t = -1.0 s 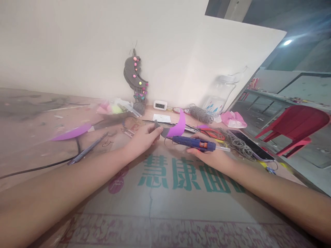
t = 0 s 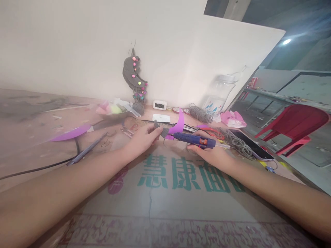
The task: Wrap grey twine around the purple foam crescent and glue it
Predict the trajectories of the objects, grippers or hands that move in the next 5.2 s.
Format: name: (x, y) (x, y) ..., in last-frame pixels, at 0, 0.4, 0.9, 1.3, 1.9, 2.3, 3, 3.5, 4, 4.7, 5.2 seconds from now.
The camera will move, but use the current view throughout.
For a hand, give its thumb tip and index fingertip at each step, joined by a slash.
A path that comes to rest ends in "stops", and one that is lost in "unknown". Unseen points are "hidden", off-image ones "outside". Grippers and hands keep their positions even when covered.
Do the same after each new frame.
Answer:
purple foam crescent partly wrapped in grey twine: (177, 127) (177, 127) (177, 127) (177, 128) (177, 128) (177, 127) (178, 127) (178, 127) (178, 127) (181, 133) (180, 132)
blue hot glue gun: (195, 140) (196, 138) (196, 137) (196, 137) (202, 134) (199, 136) (199, 136) (199, 136) (199, 135) (200, 104) (192, 105)
right hand: (187, 146)/(190, 141) (188, 144)/(194, 142) (188, 143)/(192, 139) (188, 143)/(192, 139) (193, 139)/(194, 135) (190, 141)/(192, 137) (190, 140)/(193, 137) (190, 141)/(193, 138) (190, 141)/(193, 138) (195, 108)/(195, 113) unknown

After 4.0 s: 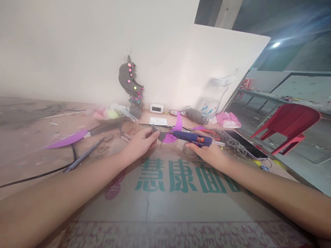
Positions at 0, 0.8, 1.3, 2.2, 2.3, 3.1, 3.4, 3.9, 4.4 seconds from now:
purple foam crescent partly wrapped in grey twine: (174, 130) (176, 136) (176, 135) (170, 124) (170, 122) (171, 129) (171, 138) (176, 130) (170, 153)
blue hot glue gun: (192, 138) (195, 107) (185, 110) (170, 114) stops
left hand: (160, 133)/(152, 144) (162, 134)/(154, 144) (161, 133)/(154, 143) (157, 128)/(154, 139) (158, 128)/(155, 139) (159, 132)/(154, 142) (161, 135)/(153, 144) (163, 137)/(158, 145) (162, 141)/(162, 145)
right hand: (186, 143)/(189, 140) (190, 111)/(190, 115) unknown

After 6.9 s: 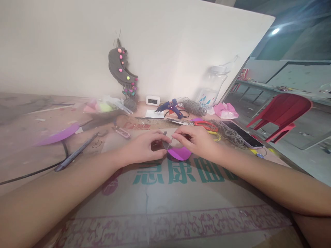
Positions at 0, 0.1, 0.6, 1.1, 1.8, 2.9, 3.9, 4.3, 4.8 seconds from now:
purple foam crescent partly wrapped in grey twine: (179, 153) (179, 153) (177, 145) (176, 143) (176, 144) (180, 150) (183, 145) (184, 149) (183, 155)
left hand: (165, 152)/(171, 145) (165, 152)/(171, 145) (163, 138)/(168, 135) (162, 136)/(164, 130) (167, 149)/(171, 137) (164, 153)/(171, 143) (164, 149)/(172, 132) (165, 151)/(173, 130) (168, 149)/(172, 125)
right hand: (174, 135)/(177, 141) (174, 135)/(177, 141) (176, 139)/(179, 145) (177, 138)/(178, 140) (176, 137)/(179, 142) (183, 130)/(184, 132) (175, 133)/(170, 135) (178, 134)/(177, 146) (177, 150)/(178, 149)

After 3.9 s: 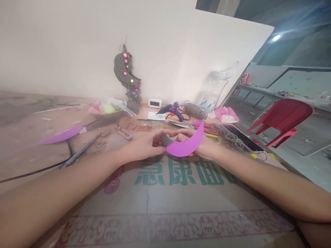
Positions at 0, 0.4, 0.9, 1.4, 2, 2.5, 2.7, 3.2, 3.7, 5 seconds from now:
purple foam crescent partly wrapped in grey twine: (184, 147) (185, 151) (184, 157) (181, 150) (179, 147) (178, 149) (177, 149) (178, 149) (177, 148) (181, 140)
left hand: (165, 150)/(173, 135) (166, 153)/(174, 132) (170, 150)/(173, 128) (163, 133)/(163, 135) (165, 134)/(163, 140) (164, 138)/(163, 141) (161, 139)/(162, 141) (166, 138)/(163, 138) (160, 134)/(158, 139) (156, 126)/(152, 139)
right hand: (177, 136)/(171, 137) (179, 136)/(178, 148) (178, 152)/(179, 152) (177, 143)/(178, 143) (176, 139)/(177, 140) (175, 142)/(176, 142) (174, 143)/(176, 143) (175, 141)/(177, 142) (175, 142)/(177, 142) (179, 132)/(181, 133)

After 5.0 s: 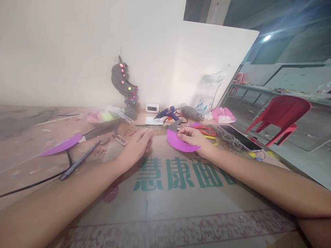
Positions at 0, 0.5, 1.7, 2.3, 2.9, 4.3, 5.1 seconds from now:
purple foam crescent partly wrapped in grey twine: (178, 143) (176, 151) (179, 140) (178, 140) (177, 140) (171, 136) (171, 137)
left hand: (153, 131)/(149, 144) (157, 135)/(155, 140) (166, 173)/(170, 160) (162, 156)/(161, 152) (160, 153)/(160, 151) (158, 140)/(150, 140) (154, 141)/(151, 141)
right hand: (175, 136)/(178, 136) (172, 144)/(176, 144) (179, 131)/(181, 132) (178, 132)/(180, 133) (177, 132)/(179, 134) (170, 130)/(172, 131) (170, 130)/(172, 131)

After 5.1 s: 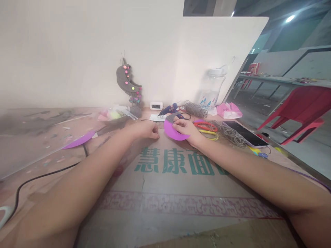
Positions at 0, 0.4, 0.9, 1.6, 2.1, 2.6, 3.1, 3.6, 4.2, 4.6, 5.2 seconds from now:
purple foam crescent partly wrapped in grey twine: (172, 133) (171, 133) (172, 134) (171, 133) (171, 134) (171, 133) (171, 139) (168, 147) (168, 145) (167, 141) (169, 139)
left hand: (157, 137)/(154, 137) (157, 138)/(155, 137) (159, 136)/(154, 137) (158, 138)/(154, 137) (159, 137)/(155, 137) (161, 135)/(161, 130) (155, 123)/(158, 130) (158, 131)/(157, 137) (156, 129)/(156, 136) (154, 127)/(155, 132) (157, 129)/(157, 130)
right hand: (171, 126)/(173, 127) (171, 126)/(173, 127) (171, 126)/(173, 127) (170, 127)/(173, 128) (170, 127)/(172, 128) (171, 126)/(173, 127) (169, 131)/(171, 132) (165, 139)/(168, 141) (166, 136)/(168, 138) (172, 124)/(169, 134) (175, 122)/(169, 129)

